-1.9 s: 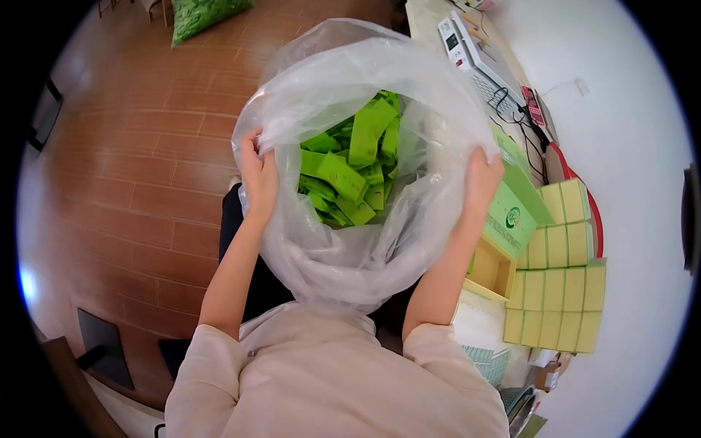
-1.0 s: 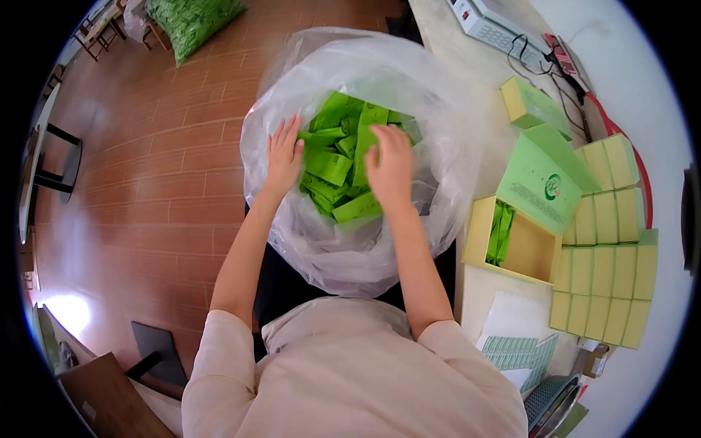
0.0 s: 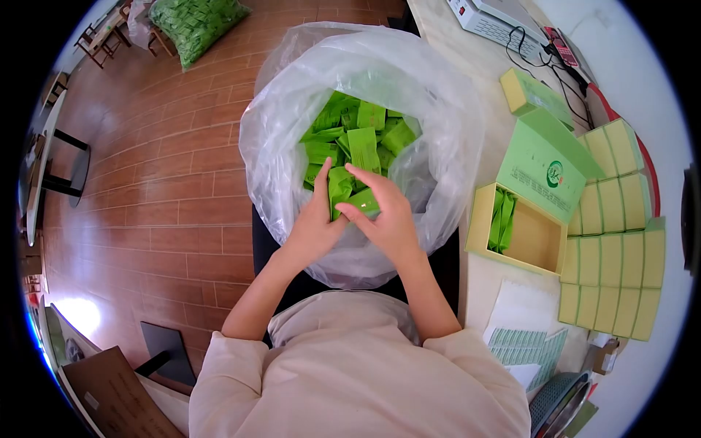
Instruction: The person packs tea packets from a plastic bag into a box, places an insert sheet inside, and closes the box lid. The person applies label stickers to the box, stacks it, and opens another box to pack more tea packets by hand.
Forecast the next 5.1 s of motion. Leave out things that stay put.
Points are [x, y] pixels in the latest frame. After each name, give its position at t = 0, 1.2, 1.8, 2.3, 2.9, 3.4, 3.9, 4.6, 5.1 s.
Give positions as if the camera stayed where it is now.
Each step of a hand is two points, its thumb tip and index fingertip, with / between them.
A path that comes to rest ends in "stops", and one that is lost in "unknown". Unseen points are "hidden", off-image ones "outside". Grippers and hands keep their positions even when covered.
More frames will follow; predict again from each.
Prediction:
bunch of green tea packets: [343, 194] [332, 224] [308, 212] [334, 202] [317, 198] [292, 204] [290, 193] [279, 200] [284, 204]
left hand: [346, 212]/[326, 159] [330, 206]/[348, 222] [313, 204]/[319, 189] [338, 190]/[327, 157] [315, 172]/[324, 179] [294, 196]/[259, 180] [254, 182]/[284, 166] [245, 189]/[273, 189] [262, 188]/[287, 190]
right hand: [340, 210]/[354, 171] [350, 208]/[342, 182] [361, 170]/[384, 142] [353, 205]/[333, 210] [327, 244]/[320, 236] [333, 214]/[341, 210] [332, 218]/[342, 223] [312, 238]/[319, 232] [305, 244]/[301, 235]

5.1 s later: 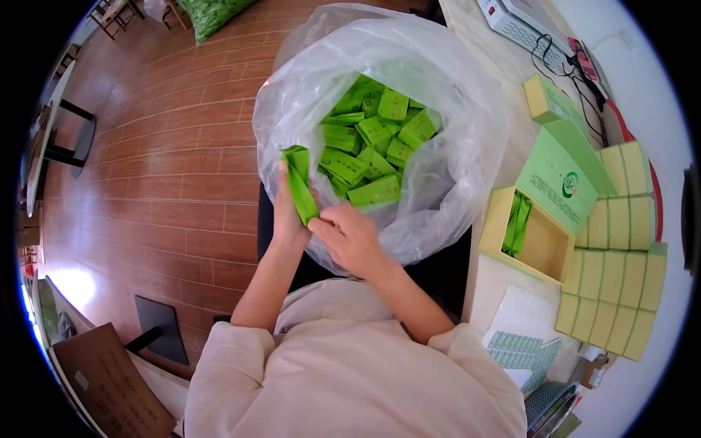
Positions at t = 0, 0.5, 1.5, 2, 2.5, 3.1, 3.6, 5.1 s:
bunch of green tea packets: [299, 185] [277, 187] [297, 219] [331, 227] [331, 217] [325, 233] [323, 247] [321, 248]
left hand: [277, 166]/[302, 171] [252, 184]/[273, 182] [298, 198]/[293, 183] [315, 191]/[350, 201] [359, 229]/[322, 175] [311, 198]/[354, 203] [315, 199]/[338, 222] [305, 200]/[352, 219]
right hand: [319, 229]/[317, 220] [320, 209]/[324, 214] [348, 185]/[348, 162] [371, 208]/[354, 199] [346, 207]/[346, 180] [350, 215]/[349, 174] [344, 223]/[335, 188] [347, 223]/[342, 195]

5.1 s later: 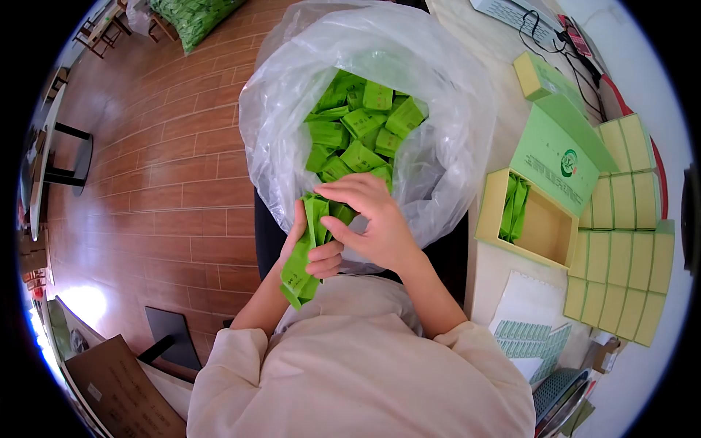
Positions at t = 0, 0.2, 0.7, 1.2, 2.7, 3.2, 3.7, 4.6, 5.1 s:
bunch of green tea packets: [307, 247] [307, 249] [322, 242] [318, 229] [561, 230] [536, 231] [520, 227] [528, 219] [528, 219]
bunch of green tea packets: hidden hidden hidden hidden hidden hidden hidden [360, 193] [331, 195]
left hand: [290, 200]/[336, 215] [286, 202]/[338, 215] [295, 201]/[348, 210] [307, 208]/[334, 217] [585, 224]/[575, 184] [561, 206]/[546, 193] [539, 197]/[549, 183] [319, 202]/[321, 193] [346, 216]/[333, 172]
right hand: [330, 220]/[321, 192] [335, 218]/[321, 199] [364, 171]/[359, 155] [366, 135]/[373, 109] [588, 214]/[585, 191] [563, 207]/[552, 195] [538, 207]/[555, 187] [389, 191]/[380, 176] [344, 200]/[324, 172]

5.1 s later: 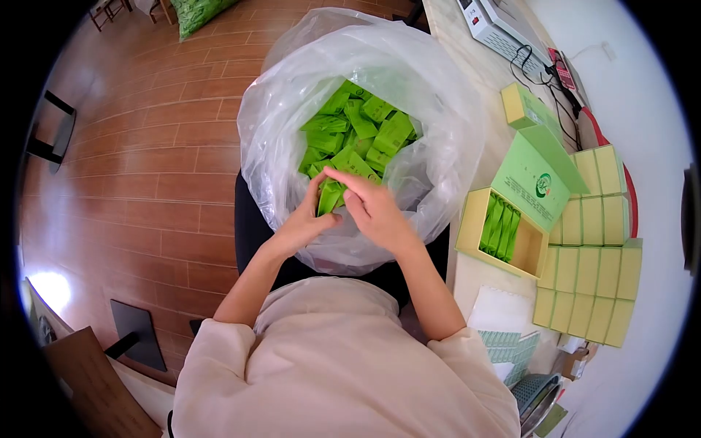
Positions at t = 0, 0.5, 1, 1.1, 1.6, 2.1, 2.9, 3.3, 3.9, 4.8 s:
bunch of green tea packets: [331, 196] [309, 207] [290, 205] [287, 201] [324, 210] [297, 193] [290, 225] [287, 215] [313, 206] [289, 196]
left hand: [344, 217]/[330, 175] [324, 221]/[311, 184] [304, 194]/[303, 183] [299, 185]/[301, 178] [334, 190]/[333, 181] [293, 185]/[289, 170] [303, 223]/[303, 208] [294, 211]/[283, 186] [324, 201]/[298, 174] [288, 191]/[277, 177]
right hand: [346, 201]/[330, 172] [347, 177]/[350, 164] [365, 189]/[364, 177] [370, 188]/[365, 178] [337, 205]/[336, 178] [343, 208]/[340, 211] [322, 220]/[321, 223] [330, 194]/[335, 177] [328, 209]/[326, 189] [323, 206]/[333, 191]

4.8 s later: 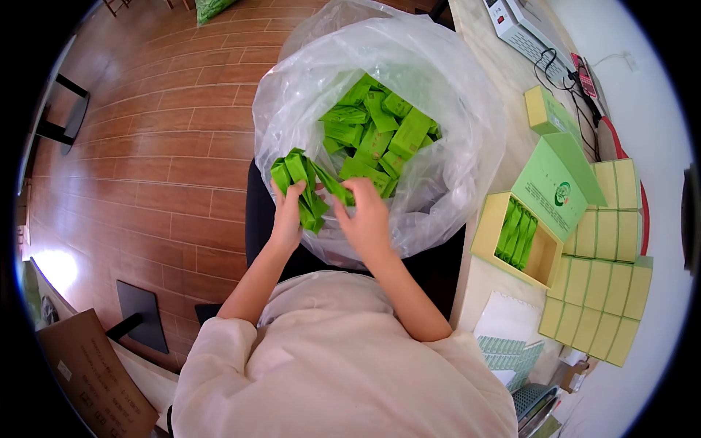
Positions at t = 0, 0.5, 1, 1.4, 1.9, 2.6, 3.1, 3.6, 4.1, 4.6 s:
bunch of green tea packets: [303, 188] [299, 173] [291, 178] [291, 175] [296, 190] [318, 214] [318, 213] [323, 221] [292, 198] [492, 183]
left hand: [302, 183]/[292, 167] [306, 165]/[296, 145] [303, 170]/[298, 160] [296, 170]/[295, 155] [308, 195]/[303, 161] [322, 206]/[334, 203] [343, 231]/[310, 174] [338, 248]/[321, 185] [282, 183]/[316, 174] [534, 197]/[506, 125]
right hand: [338, 201]/[349, 186] [332, 221]/[336, 204] [337, 219]/[340, 211] [339, 215]/[351, 196] [330, 215]/[334, 193] [362, 220]/[353, 193] [343, 218]/[349, 192] [359, 205]/[358, 189] [424, 148]/[419, 149] [510, 203]/[524, 179]

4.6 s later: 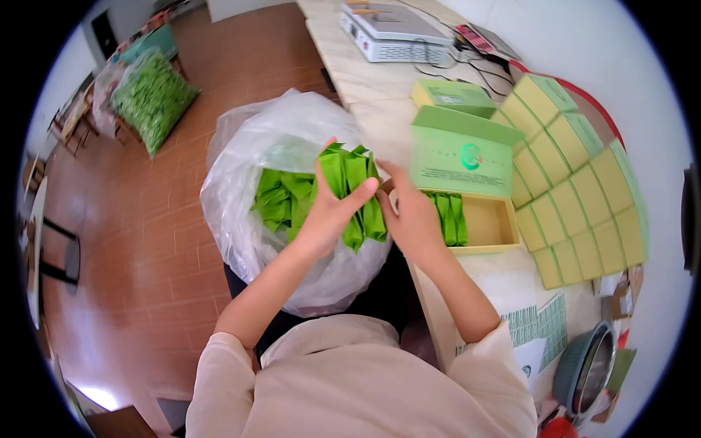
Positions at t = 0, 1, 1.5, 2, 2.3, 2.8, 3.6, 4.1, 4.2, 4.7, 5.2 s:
bunch of green tea packets: [353, 193] [486, 224] [472, 227] [470, 221] stops
bunch of green tea packets: hidden hidden hidden hidden [273, 207] [262, 256] [267, 247] [270, 264] [265, 263] [259, 258] [250, 266]
left hand: [372, 182]/[338, 145] [492, 197]/[475, 186] [474, 201]/[474, 186] [331, 239]/[335, 235] [289, 268]/[294, 264] [240, 231]/[264, 218] [288, 255]/[260, 221] [255, 238]/[278, 242] [255, 241]/[278, 249] [266, 244]/[270, 239] [249, 259]/[253, 239]
right hand: [379, 198]/[381, 172] [498, 194]/[489, 193] [477, 206]/[487, 197] [363, 226]/[368, 221] [265, 210]/[261, 198] [278, 258]/[258, 248] [265, 245]/[263, 236] [268, 242]/[262, 220] [265, 258]/[254, 226] [272, 236]/[270, 226] [318, 207]/[313, 180]

